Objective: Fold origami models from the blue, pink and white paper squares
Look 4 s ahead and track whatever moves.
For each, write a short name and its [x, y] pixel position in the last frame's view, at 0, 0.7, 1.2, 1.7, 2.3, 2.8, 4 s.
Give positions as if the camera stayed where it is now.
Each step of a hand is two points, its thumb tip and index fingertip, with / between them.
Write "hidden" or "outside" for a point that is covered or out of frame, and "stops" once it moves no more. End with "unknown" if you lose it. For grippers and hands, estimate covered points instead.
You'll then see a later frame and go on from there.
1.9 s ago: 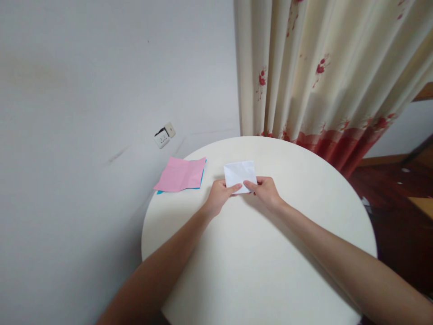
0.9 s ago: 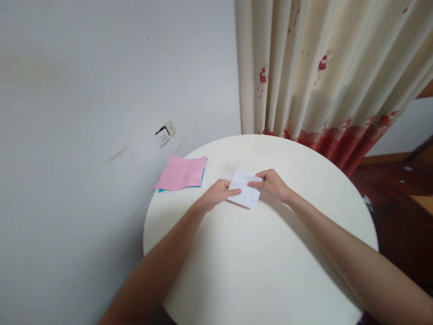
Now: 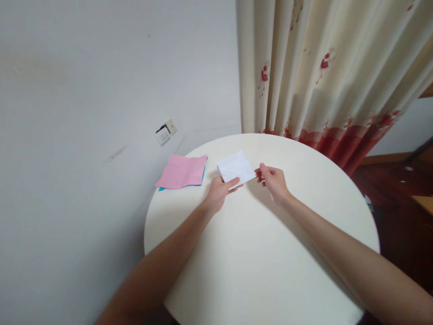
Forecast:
folded white paper square: [236, 170] [238, 178] [243, 179] [244, 188] [241, 193] [245, 184] [240, 187]
left hand: [241, 179]/[240, 174] [225, 167]/[228, 171] [241, 181]/[241, 176] [243, 183]/[244, 184] [237, 175]/[239, 182] [240, 177]/[242, 182] [227, 168]/[227, 168]
right hand: [258, 164]/[254, 174] [243, 188]/[247, 191] [248, 178]/[249, 183] [246, 182]/[249, 185] [244, 184]/[248, 188] [248, 176]/[250, 180] [243, 195]/[245, 196]

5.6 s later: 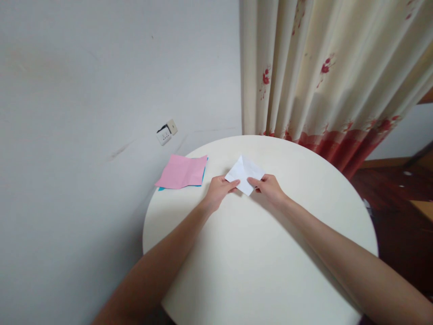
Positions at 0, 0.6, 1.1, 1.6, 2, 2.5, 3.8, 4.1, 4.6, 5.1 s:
folded white paper square: [244, 174] [238, 185] [245, 189] [243, 188] [245, 188] [245, 189] [247, 183] [248, 184] [244, 185] [242, 191]
right hand: [248, 179]/[249, 181] [245, 185]/[249, 190] [245, 186]/[246, 187] [245, 184]/[249, 188] [248, 183]/[248, 184] [248, 184]/[249, 187] [249, 177]/[251, 181] [249, 176]/[254, 183] [246, 179]/[250, 185] [244, 186]/[248, 191]

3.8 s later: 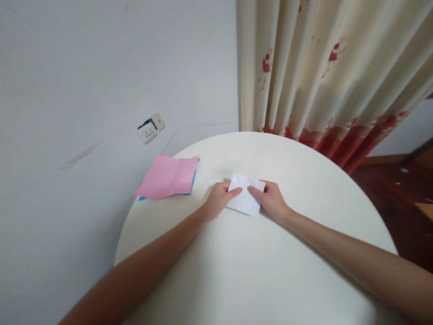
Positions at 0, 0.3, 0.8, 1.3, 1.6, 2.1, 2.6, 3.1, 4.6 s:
folded white paper square: [245, 195] [246, 198] [241, 199] [238, 207] [238, 200] [236, 200] [236, 200] [238, 198] [243, 199]
left hand: [244, 191]/[243, 193] [239, 191]/[240, 198] [241, 192]/[242, 195] [237, 186]/[238, 193] [238, 188]/[238, 195] [235, 189]/[236, 193] [235, 188]/[235, 195] [235, 187]/[235, 193] [243, 184]/[243, 193]
right hand: [248, 189]/[250, 193] [248, 188]/[253, 196] [244, 192]/[248, 198] [242, 201]/[246, 205] [242, 196]/[245, 201] [249, 180]/[247, 194] [243, 191]/[246, 197] [244, 190]/[246, 196] [249, 192]/[247, 189]

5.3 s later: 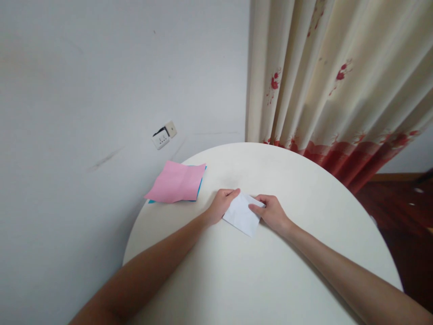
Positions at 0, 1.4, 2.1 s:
right hand: [250, 206]/[254, 209] [265, 195]/[261, 199] [259, 202]/[260, 203]

